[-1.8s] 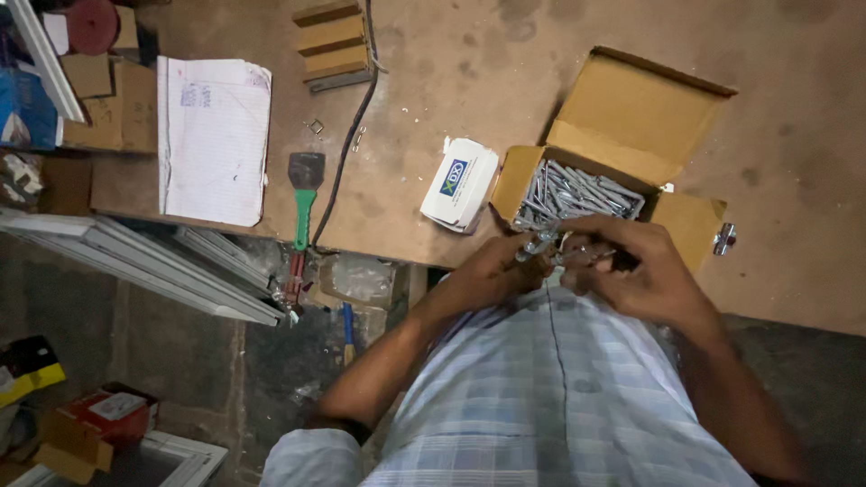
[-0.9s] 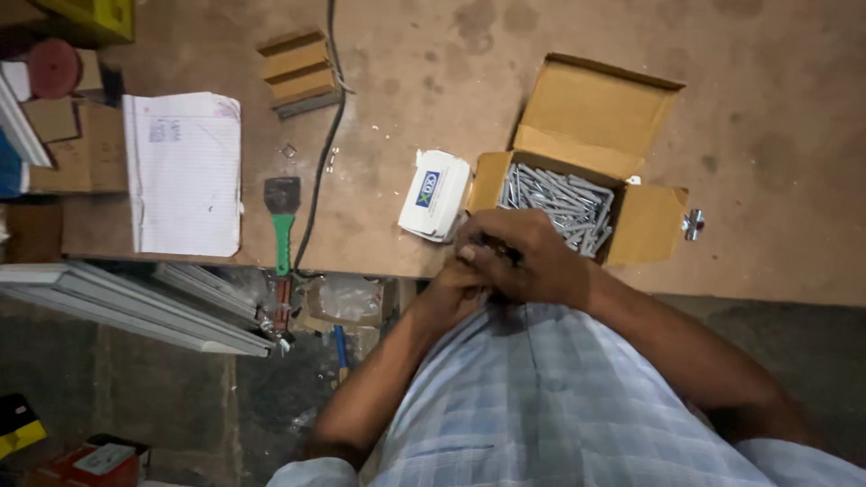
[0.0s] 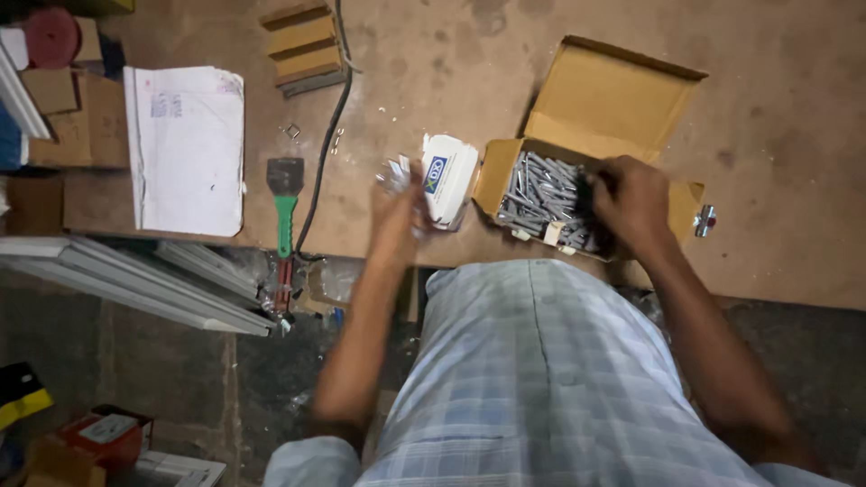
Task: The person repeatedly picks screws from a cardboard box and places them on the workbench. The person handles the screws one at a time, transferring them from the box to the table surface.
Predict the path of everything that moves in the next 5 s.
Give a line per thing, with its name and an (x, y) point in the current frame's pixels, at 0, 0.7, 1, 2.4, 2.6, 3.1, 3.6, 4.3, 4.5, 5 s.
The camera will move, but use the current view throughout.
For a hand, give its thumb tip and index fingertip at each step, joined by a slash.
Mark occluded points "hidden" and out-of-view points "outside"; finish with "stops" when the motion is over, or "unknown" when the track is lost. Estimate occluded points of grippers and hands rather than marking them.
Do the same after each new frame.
bunch of screws in grey plugs: (399, 176) (363, 173) (361, 168) (359, 188) stops
screw in grey plug: hidden hidden hidden (573, 202) (544, 200) (530, 198) (541, 202) (565, 222) (553, 217) (553, 219)
grey wall plug: hidden hidden hidden hidden hidden (606, 168) (610, 167) (594, 204) (603, 170) (598, 219)
left hand: (424, 169)/(419, 176) (373, 181)/(360, 179) (374, 177)/(349, 167) (528, 197)/(514, 146) (524, 211)/(529, 192) (510, 209)/(519, 196) (522, 216)/(526, 197) (510, 236)/(528, 220) (518, 234)/(521, 216) (522, 227)/(530, 229)
right hand: (593, 178)/(592, 165) (579, 193)/(589, 186) (581, 193)/(591, 185) (581, 212)/(575, 200) (584, 216)/(575, 199) (611, 187)/(605, 166) (610, 189)/(613, 192) (593, 196)/(611, 233) (608, 189)/(606, 226) (600, 220)/(607, 222)

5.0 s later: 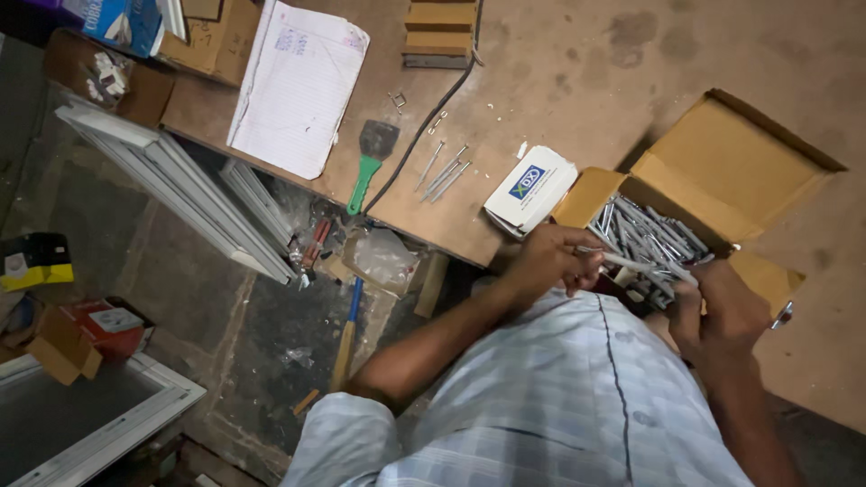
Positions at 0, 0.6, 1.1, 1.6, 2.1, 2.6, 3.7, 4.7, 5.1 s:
screw in grey plug: (625, 261) (624, 271) (634, 268) (518, 214) (437, 177) (455, 192) stops
grey wall plug: (681, 273) hidden hidden hidden (740, 236) (705, 242) (607, 249) (571, 237) (571, 232)
left hand: (599, 258)/(604, 262) (597, 282)/(616, 267) (616, 279)/(620, 271) (536, 231)/(550, 228) (439, 179)/(433, 182) (437, 185)/(426, 179) (576, 245)/(589, 234) (572, 239)/(576, 229) (570, 234)/(574, 226)
right hand: (684, 274)/(690, 279) (646, 261)/(643, 295) (677, 248)/(679, 260) (732, 245)/(721, 249) (735, 247)/(724, 241) (706, 251)/(705, 244) (631, 267)/(626, 243) (643, 252)/(659, 234) (640, 221)/(649, 214)

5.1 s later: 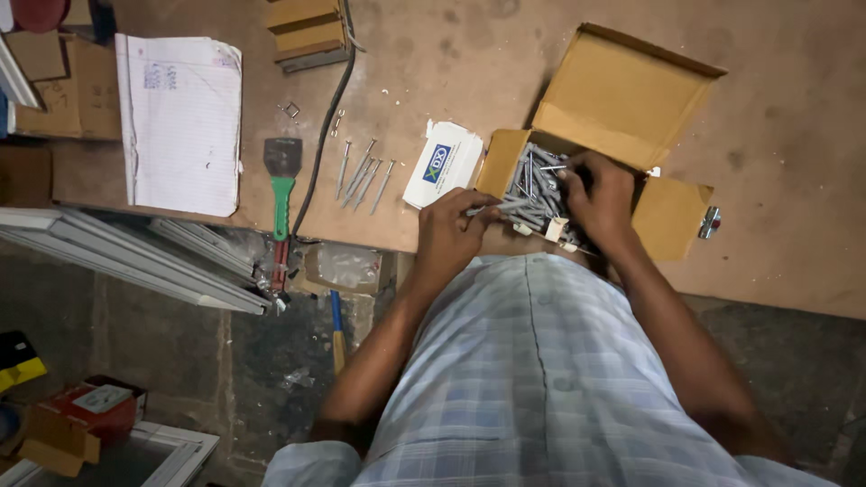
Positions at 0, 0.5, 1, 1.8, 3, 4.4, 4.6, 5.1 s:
grey wall plug: (492, 207) (484, 211) (481, 208) (499, 206) (496, 208) (519, 231) (502, 227) (391, 191)
long silver screw: (552, 168) (542, 154) (611, 151) (545, 204) (548, 199) (554, 227) (546, 218) (400, 168)
left hand: (492, 209)/(494, 199) (492, 212)/(490, 200) (490, 207)/(490, 196) (496, 208)/(497, 198) (504, 208)/(506, 202) (491, 231)/(499, 220) (497, 229)/(499, 217) (389, 197)/(394, 196)
right hand: (563, 173)/(570, 163) (542, 162)/(548, 154) (603, 155)/(600, 156) (573, 211)/(561, 198) (580, 201)/(570, 187) (563, 223)/(565, 245) (564, 208)/(557, 231) (563, 188)/(568, 182)

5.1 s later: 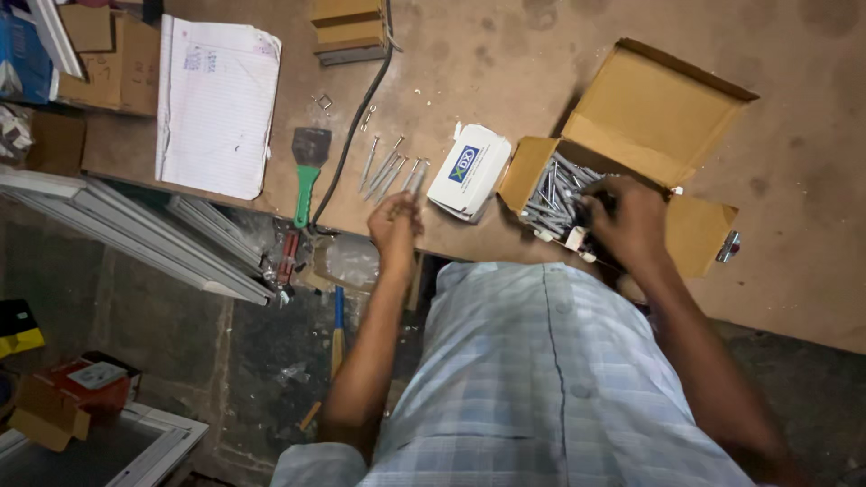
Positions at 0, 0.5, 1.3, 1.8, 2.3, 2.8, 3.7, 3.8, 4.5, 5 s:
grey wall plug: (414, 188) (392, 181) (394, 195) stops
long silver screw: (424, 168) (401, 163) (411, 174) stops
long silver screw: hidden hidden hidden (584, 208) (539, 199) (528, 174) (546, 182) (545, 174) (568, 184) (586, 190)
grey wall plug: hidden hidden hidden (618, 208) (649, 191) (616, 200) (585, 196) (583, 191) (596, 194) (600, 203)
left hand: (410, 195)/(415, 194) (387, 187)/(385, 185) (384, 183)/(373, 174) (569, 209)/(573, 170) (535, 202)/(543, 190) (535, 181)/(539, 180) (568, 200)/(561, 198) (565, 191)/(565, 184) (570, 194)/(575, 163) (586, 199)/(597, 162)
right hand: (584, 199)/(590, 193) (551, 195)/(564, 183) (586, 203)/(601, 193) (605, 216)/(610, 201) (667, 181)/(666, 179) (633, 210)/(643, 203) (605, 201)/(603, 188) (602, 198)/(592, 186) (610, 199)/(603, 193) (612, 209)/(601, 206)

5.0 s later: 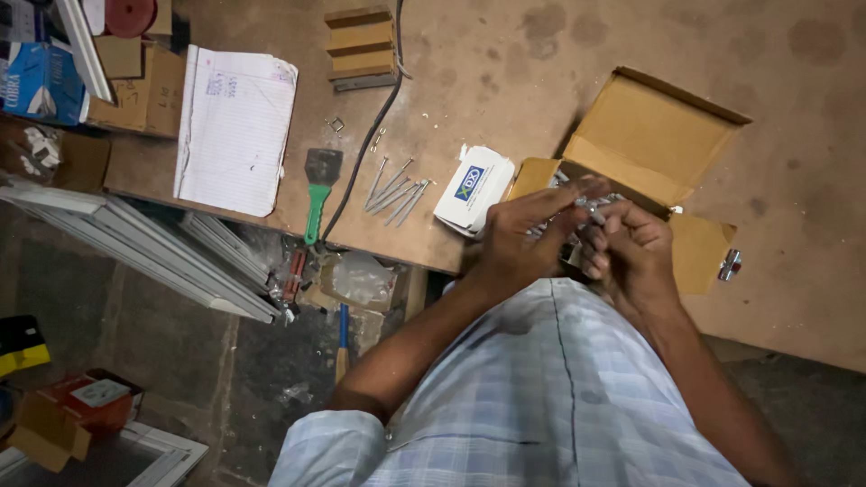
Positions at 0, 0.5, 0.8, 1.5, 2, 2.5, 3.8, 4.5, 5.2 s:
long silver screw: (583, 203) (567, 201) (578, 202) (569, 207) (571, 196) (564, 198) (567, 207) (413, 183) (412, 184)
grey wall plug: (598, 216) (599, 212) (597, 215) (588, 223) (602, 213) (581, 218) (580, 228) (408, 191) (401, 197)
left hand: (582, 210)/(592, 175) (551, 199)/(559, 181) (555, 208)/(566, 206) (558, 207)/(565, 192) (563, 206)/(569, 177) (558, 200)/(565, 177) (571, 210)/(579, 194) (401, 184)/(408, 174) (438, 171)/(429, 143)
right hand: (609, 222)/(599, 220) (622, 216)/(616, 213) (608, 220)/(602, 236) (603, 230)/(595, 242) (620, 225)/(619, 223) (590, 234)/(587, 249) (594, 235)/(582, 253) (609, 229)/(615, 211) (617, 197)/(622, 192)

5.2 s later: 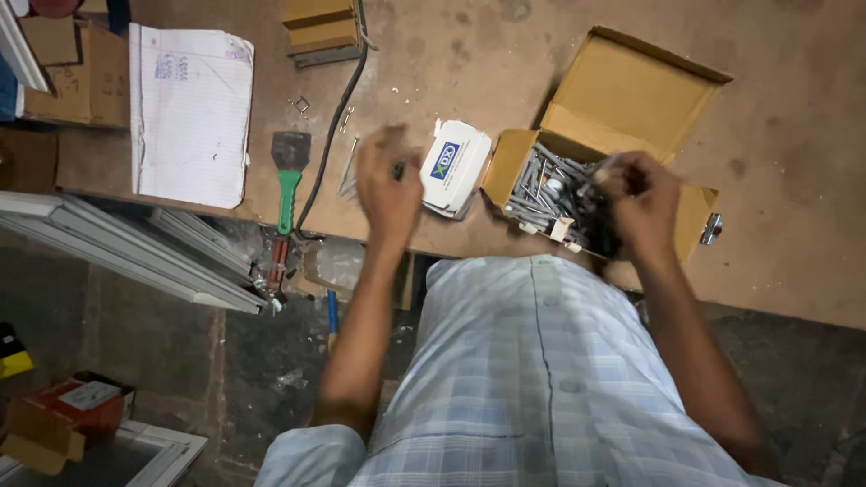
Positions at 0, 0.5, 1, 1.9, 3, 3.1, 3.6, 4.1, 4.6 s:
grey wall plug: (605, 169) (549, 175) (497, 162) (491, 159) (507, 179) (505, 187) (509, 210) (512, 209) (537, 226)
long silver screw: hidden hidden hidden (559, 195) (550, 200) (549, 201) (544, 216) (550, 215) (552, 231)
left hand: (414, 156)/(403, 128) (556, 215)/(552, 182) (508, 187)/(492, 149) (500, 160)/(485, 137) (515, 179)/(507, 166) (519, 192)/(516, 183) (522, 213)/(532, 206) (522, 213)/(529, 205) (520, 224)/(526, 215)
right hand: (600, 173)/(606, 167) (556, 195)/(555, 193) (538, 208)/(540, 193) (558, 204)/(552, 193) (563, 209)/(567, 201) (569, 211)/(570, 202) (552, 212)/(562, 173) (577, 227)/(565, 205) (555, 216)/(558, 245)

